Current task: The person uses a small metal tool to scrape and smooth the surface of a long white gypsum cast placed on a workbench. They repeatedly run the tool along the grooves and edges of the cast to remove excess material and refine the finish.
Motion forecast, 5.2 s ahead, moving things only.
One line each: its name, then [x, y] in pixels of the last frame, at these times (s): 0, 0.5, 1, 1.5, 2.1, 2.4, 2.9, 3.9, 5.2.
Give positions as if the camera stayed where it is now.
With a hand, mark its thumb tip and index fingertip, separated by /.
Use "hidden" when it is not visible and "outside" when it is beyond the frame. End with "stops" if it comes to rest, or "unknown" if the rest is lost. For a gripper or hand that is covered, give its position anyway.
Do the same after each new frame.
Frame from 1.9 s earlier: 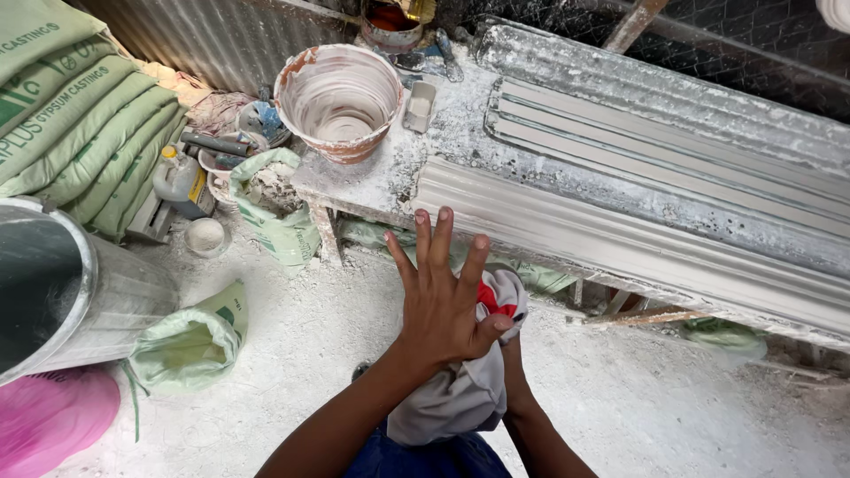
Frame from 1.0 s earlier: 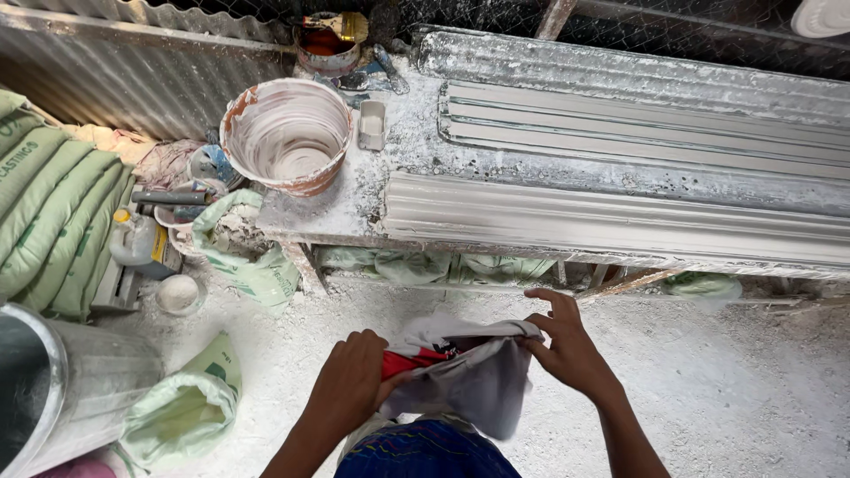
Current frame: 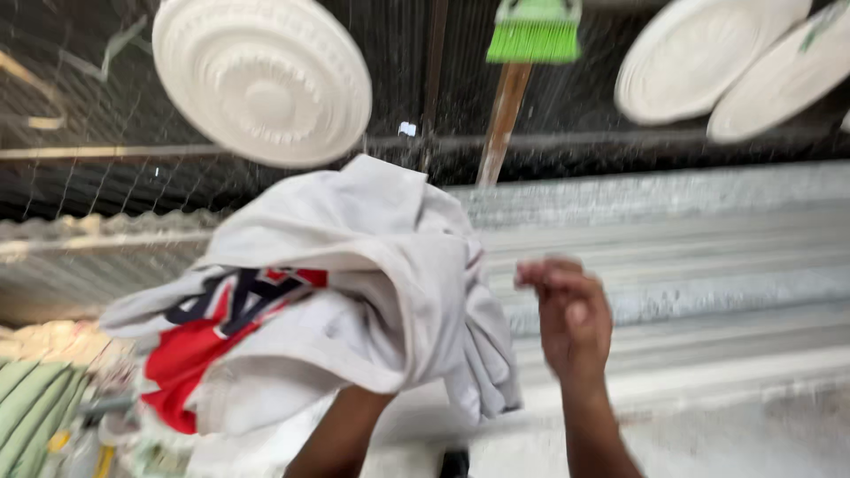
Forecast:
white cloth with red and navy print: [325, 299] [425, 39] [418, 32] [371, 132] stops
plaster-coated orange bucket: [213, 367] [213, 367] [213, 367] [213, 367] [213, 367] [213, 367] [212, 399] [117, 391] [92, 391]
small rectangular plastic scoop: [310, 318] [310, 318] [310, 318] [310, 318] [310, 318] [308, 318] [317, 336] [143, 406] [118, 390]
left hand: [417, 238]/[399, 193] outside outside [305, 388]/[296, 379] [144, 477]/[151, 472] [134, 433]/[144, 429] [161, 427]/[171, 433] [58, 468]/[79, 464] [95, 402]/[98, 405]
right hand: [572, 317]/[544, 287] [553, 301]/[541, 297] [509, 324]/[500, 325] [404, 346]/[403, 348] [330, 337]/[328, 330] [334, 342]/[334, 338] [335, 342]/[345, 337] [175, 325]/[172, 322] [276, 439]/[285, 442]

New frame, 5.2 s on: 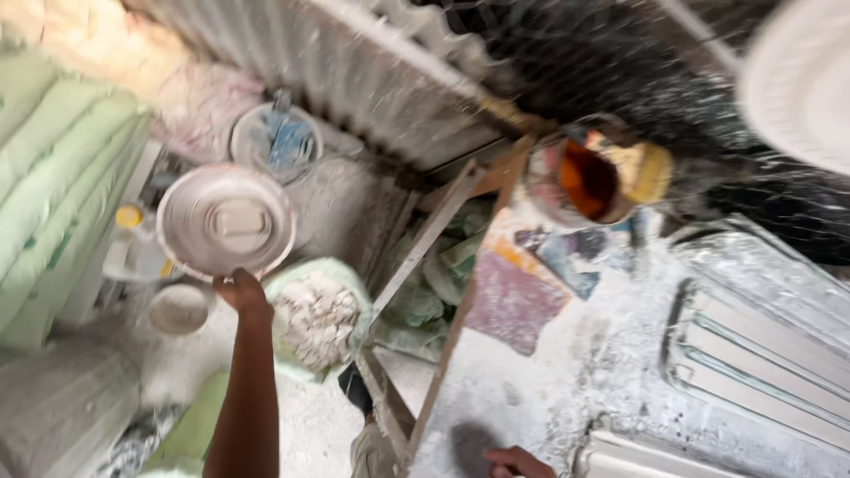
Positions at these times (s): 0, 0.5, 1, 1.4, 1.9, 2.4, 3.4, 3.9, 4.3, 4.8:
plaster-coated orange bucket: [226, 223] [265, 244] stops
small rectangular plastic scoop: [239, 220] [279, 246] stops
small metal scraper with purple handle: hidden hidden hidden hidden [428, 413] [473, 460] [467, 423] outside [628, 452] [635, 419]
left hand: [243, 254]/[237, 253] [455, 341]/[443, 311] [514, 261]/[527, 233] [521, 260]/[525, 248] [424, 451]/[401, 433] outside/[460, 468] [477, 453]/[472, 419] outside [637, 455]/[624, 439] [640, 439]/[636, 407]
right hand: [494, 464]/[487, 456] [533, 436]/[500, 423] [700, 460]/[671, 439] outside/[677, 465] outside/[641, 464] [487, 460]/[487, 473] [494, 462]/[492, 428] outside outside/[742, 462] [701, 411]/[699, 380]

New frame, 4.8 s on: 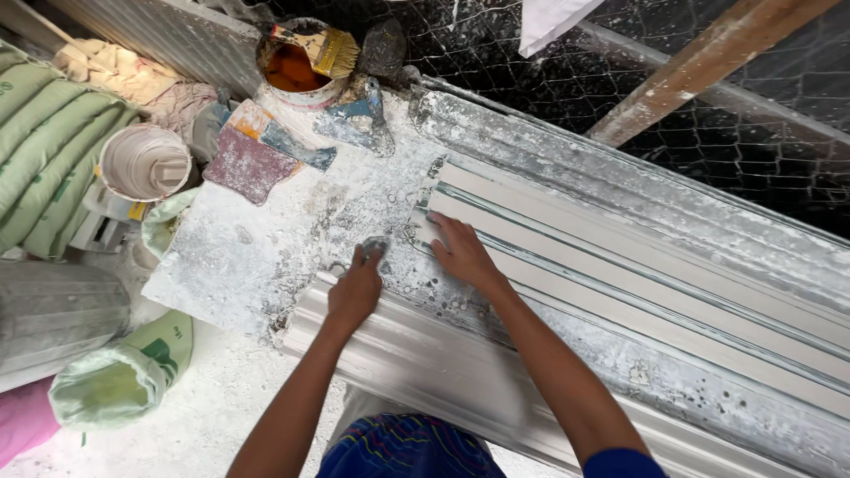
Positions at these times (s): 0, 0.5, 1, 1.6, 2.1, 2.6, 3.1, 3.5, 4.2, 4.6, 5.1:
small metal scraper with purple handle: [371, 256] [392, 254] [391, 251] [394, 248] [399, 245] [407, 236] [406, 234] [390, 246] [402, 234] [402, 239] [410, 226]
left hand: [374, 276]/[377, 249] [380, 289]/[396, 255] [380, 285]/[401, 251] [383, 281]/[404, 252] [380, 278]/[405, 252] [388, 267]/[411, 242] [392, 265]/[412, 239] [393, 262]/[406, 234] [398, 269]/[407, 231] [401, 263]/[413, 229] [407, 260]/[419, 225]
right hand: [434, 244]/[435, 216] [411, 232]/[401, 193] [431, 229]/[437, 219] [432, 248]/[451, 227] [434, 253]/[452, 224] [435, 254]/[453, 230] [434, 253]/[450, 230] [432, 248]/[449, 224] [427, 252]/[445, 228] [428, 255]/[446, 231] [430, 256]/[449, 239]

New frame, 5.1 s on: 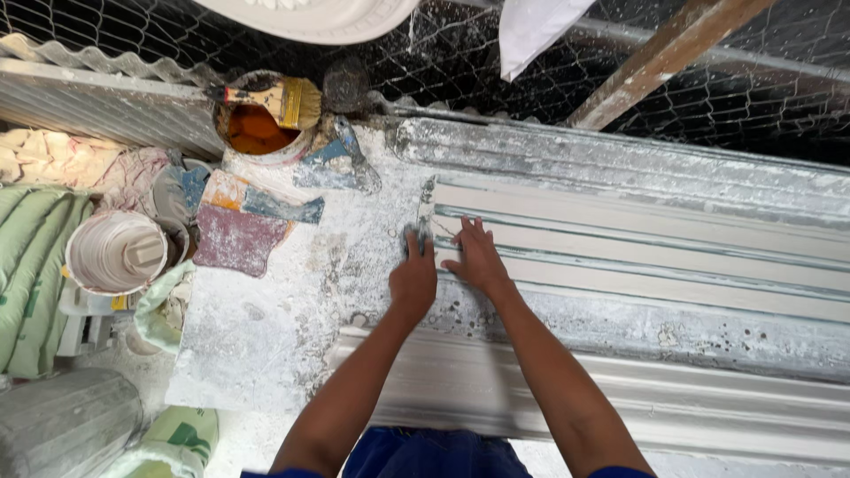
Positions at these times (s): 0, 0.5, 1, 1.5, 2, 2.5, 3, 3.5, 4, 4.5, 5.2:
small metal scraper with purple handle: [417, 244] [418, 244] [417, 243] [418, 243] [416, 241] [418, 238] [419, 235] [419, 220] [416, 204] [422, 189] [413, 218]
left hand: [425, 279]/[425, 241] [422, 273]/[428, 239] [419, 273]/[426, 240] [420, 265]/[426, 236] [415, 266]/[427, 236] [425, 262]/[433, 233] [435, 258]/[431, 227] [426, 239]/[431, 214] [420, 230]/[424, 207] [420, 213]/[427, 193] [411, 244]/[415, 221]
right hand: [445, 266]/[457, 243] [445, 262]/[461, 246] [455, 223]/[464, 214] [433, 218]/[431, 205] [465, 216]/[462, 217] [462, 216]/[461, 218] [461, 216]/[459, 218] [460, 219]/[458, 222] [453, 217]/[451, 220] stops

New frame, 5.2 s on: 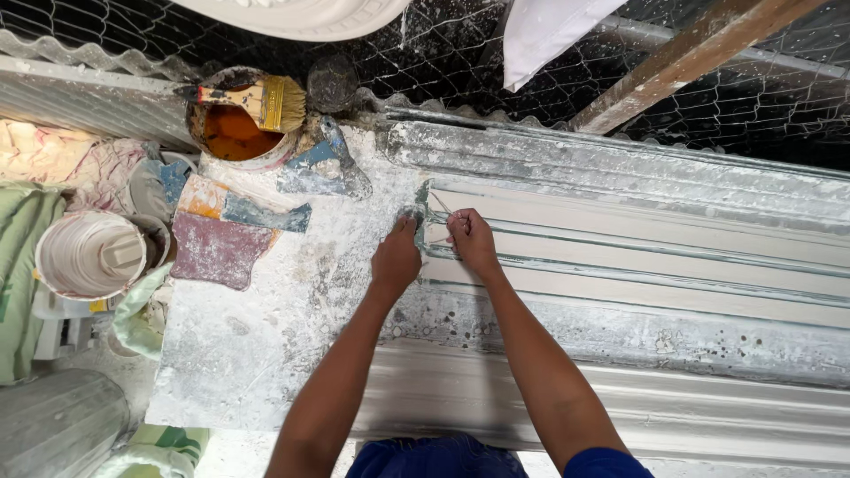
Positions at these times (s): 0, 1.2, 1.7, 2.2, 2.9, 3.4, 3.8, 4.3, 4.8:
small metal scraper with purple handle: [408, 226] [394, 235] [398, 297] [379, 293] [380, 290] [408, 328] [429, 319] [412, 306] [409, 300]
left hand: [406, 254]/[410, 228] [404, 236]/[398, 223] [397, 321]/[395, 293] [344, 316]/[384, 300] [354, 313]/[391, 294] [415, 324]/[411, 287] [434, 314]/[410, 290] [420, 306]/[400, 281] [410, 292]/[393, 277]
right hand: [449, 225]/[449, 224] [461, 223]/[458, 221] [458, 222]/[464, 218] [523, 284]/[539, 265] [540, 311]/[558, 281] [547, 317]/[565, 285] [548, 319]/[561, 283] [549, 320]/[553, 279] [552, 327]/[553, 285]

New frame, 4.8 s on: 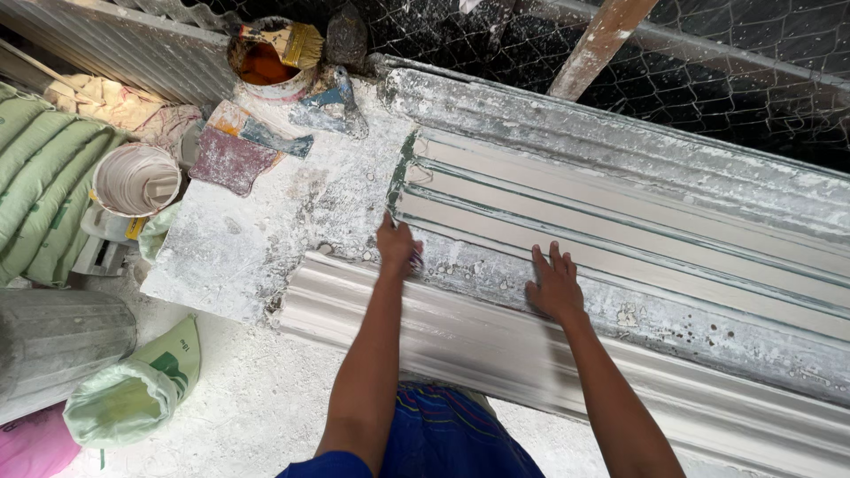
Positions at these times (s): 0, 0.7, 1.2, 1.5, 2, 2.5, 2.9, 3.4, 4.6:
small metal scraper with purple handle: [400, 232] [393, 227] [400, 218] [400, 218] [440, 224] [470, 233] [386, 206] [373, 224] [482, 246]
left hand: [401, 222]/[391, 211] [378, 244]/[405, 229] [367, 221]/[402, 226] [379, 221]/[413, 230] [424, 231]/[448, 233] [462, 246]/[480, 238] [361, 208]/[401, 219] [372, 233]/[381, 229] [459, 247]/[491, 259]
right hand: [527, 286]/[536, 247] [510, 278]/[545, 249] [503, 280]/[547, 253] [503, 281]/[548, 253] [506, 281]/[549, 253] [509, 282]/[551, 252] [507, 279]/[552, 250] [508, 282]/[552, 253] [596, 321]/[628, 291]

